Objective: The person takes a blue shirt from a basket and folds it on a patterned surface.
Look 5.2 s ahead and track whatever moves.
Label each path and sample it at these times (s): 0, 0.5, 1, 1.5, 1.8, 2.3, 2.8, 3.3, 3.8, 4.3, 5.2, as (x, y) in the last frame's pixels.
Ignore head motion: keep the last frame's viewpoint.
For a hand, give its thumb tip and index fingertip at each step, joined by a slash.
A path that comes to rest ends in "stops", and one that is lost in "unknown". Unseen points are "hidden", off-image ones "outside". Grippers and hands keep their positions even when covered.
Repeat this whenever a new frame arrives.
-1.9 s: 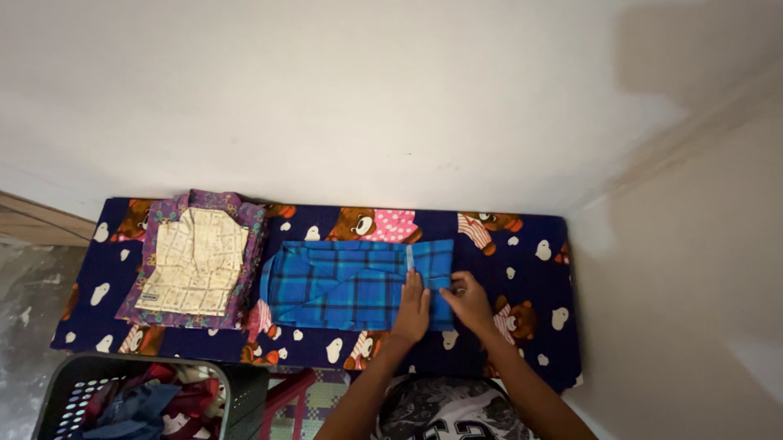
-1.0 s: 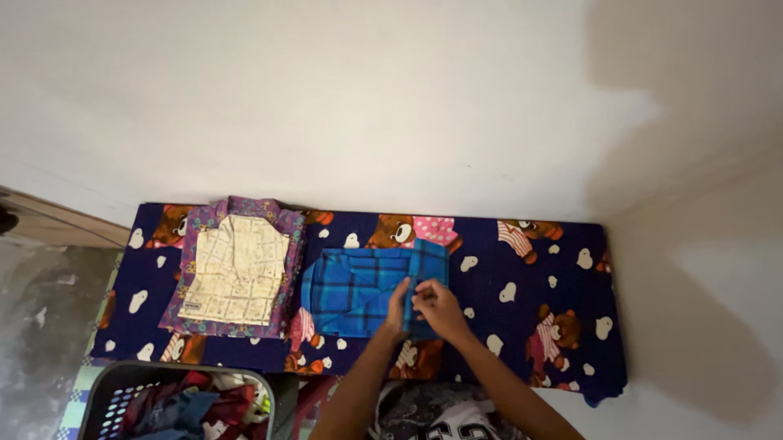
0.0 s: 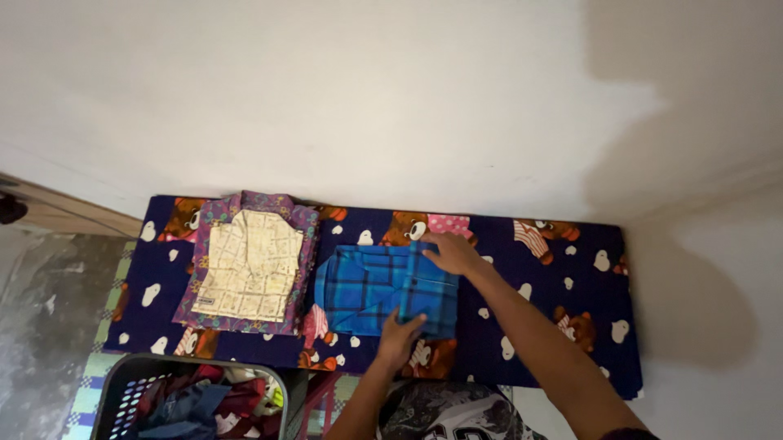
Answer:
blue plaid shirt: (389, 290) (386, 292) (370, 294) (360, 296) (355, 295) (359, 295) (356, 296) (355, 296) (349, 290) stops
left hand: (423, 317)/(414, 303) (411, 327)/(402, 305) (373, 328)/(367, 310) (345, 332)/(330, 313) (334, 330)/(322, 311) (327, 329)/(325, 323) (339, 347)/(341, 325) (349, 339)/(352, 332) (343, 298)/(341, 277) (343, 286)/(339, 260) (342, 285)/(338, 260)
right hand: (425, 254)/(422, 239) (419, 254)/(416, 242) (370, 253)/(370, 241) (349, 258)/(352, 249) (341, 258)/(345, 247) (341, 261)/(344, 248) (342, 262)/(343, 247) (351, 268)/(352, 249) (354, 296)/(363, 267) (356, 291)/(375, 261) (363, 283)/(381, 256)

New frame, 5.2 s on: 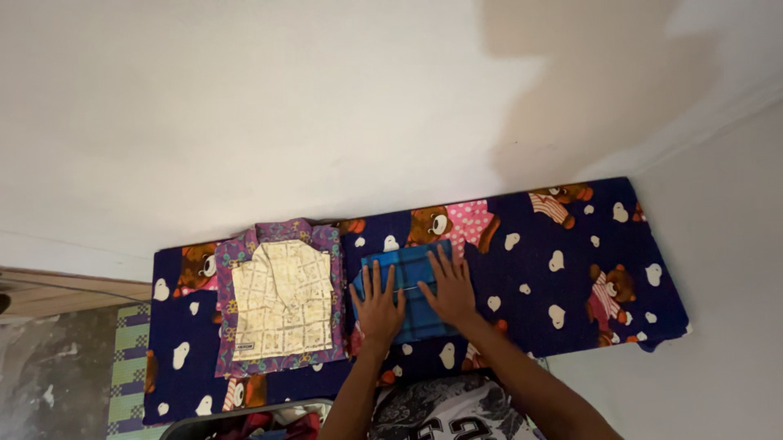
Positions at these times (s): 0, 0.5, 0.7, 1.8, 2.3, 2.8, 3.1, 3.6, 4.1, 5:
blue plaid shirt: (407, 292) (415, 293) (416, 295) (435, 290) (500, 285) (520, 277) (513, 266) stops
left hand: (401, 290)/(391, 266) (405, 310)/(392, 294) (400, 302)/(388, 291) (408, 305)/(390, 265) (470, 302)/(448, 257) (491, 275)/(479, 257) (484, 275)/(466, 259) (482, 299)/(472, 290) (484, 320)/(468, 312) (482, 318)/(480, 315)
right hand: (420, 284)/(432, 253) (446, 279)/(463, 260) (447, 281)/(452, 274) (468, 345)/(458, 324) (535, 272)/(520, 278) (551, 271)/(553, 251) (555, 263)/(556, 250) (550, 279)/(552, 268) (558, 294)/(562, 288) (559, 293)/(554, 282)

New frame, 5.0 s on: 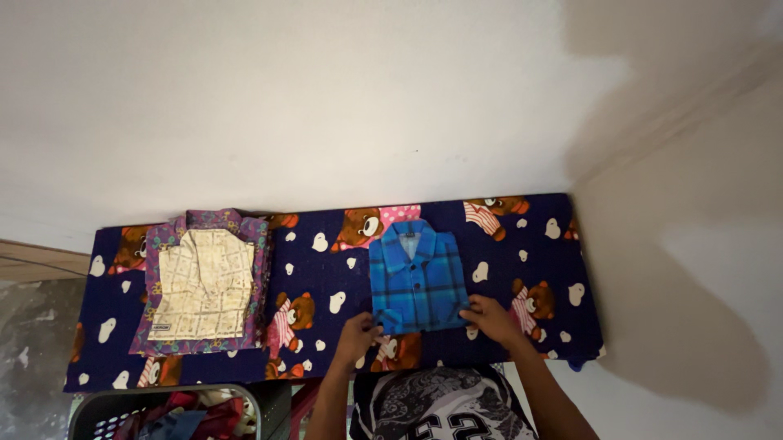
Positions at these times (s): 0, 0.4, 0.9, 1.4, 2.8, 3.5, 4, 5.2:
blue plaid shirt: (417, 277) (417, 279) (418, 278) (419, 277) (415, 277) (415, 261) (414, 264) (420, 274)
left hand: (380, 328)/(380, 325) (380, 327)/(379, 326) (383, 306)/(381, 308) (378, 285)/(375, 288) (375, 253)/(369, 252) (372, 243)/(371, 243) (372, 244)/(371, 244) (380, 276)/(370, 279)
right hand: (462, 312)/(464, 301) (462, 310)/(467, 304) (461, 291)/(467, 292) (457, 276)/(463, 275) (443, 247)/(456, 239) (435, 241)/(450, 230) (436, 242)/(449, 236) (449, 267)/(462, 255)

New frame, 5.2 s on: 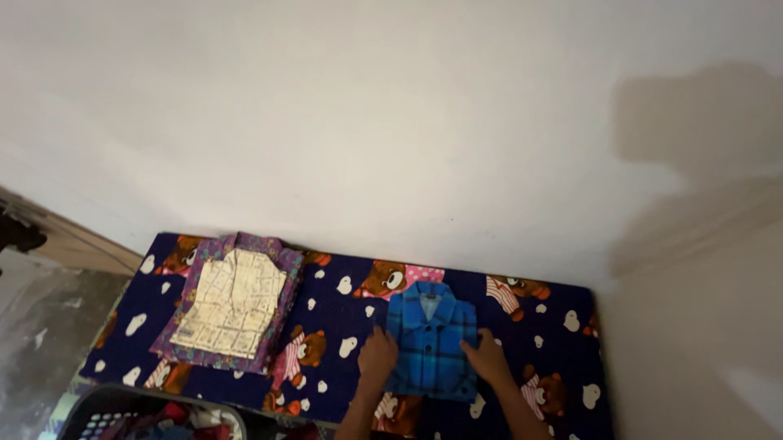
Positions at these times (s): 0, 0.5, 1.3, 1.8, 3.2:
blue plaid shirt: (431, 342) (429, 338) (339, 320) (228, 301) (215, 305)
left hand: (391, 335)/(380, 335) (389, 328)/(383, 331) (299, 308)/(294, 312) (182, 291)/(178, 284) (252, 310)/(236, 285)
right hand: (461, 342)/(477, 333) (460, 333)/(469, 341) (366, 325)/(380, 309) (249, 318)/(256, 301) (303, 363)/(305, 357)

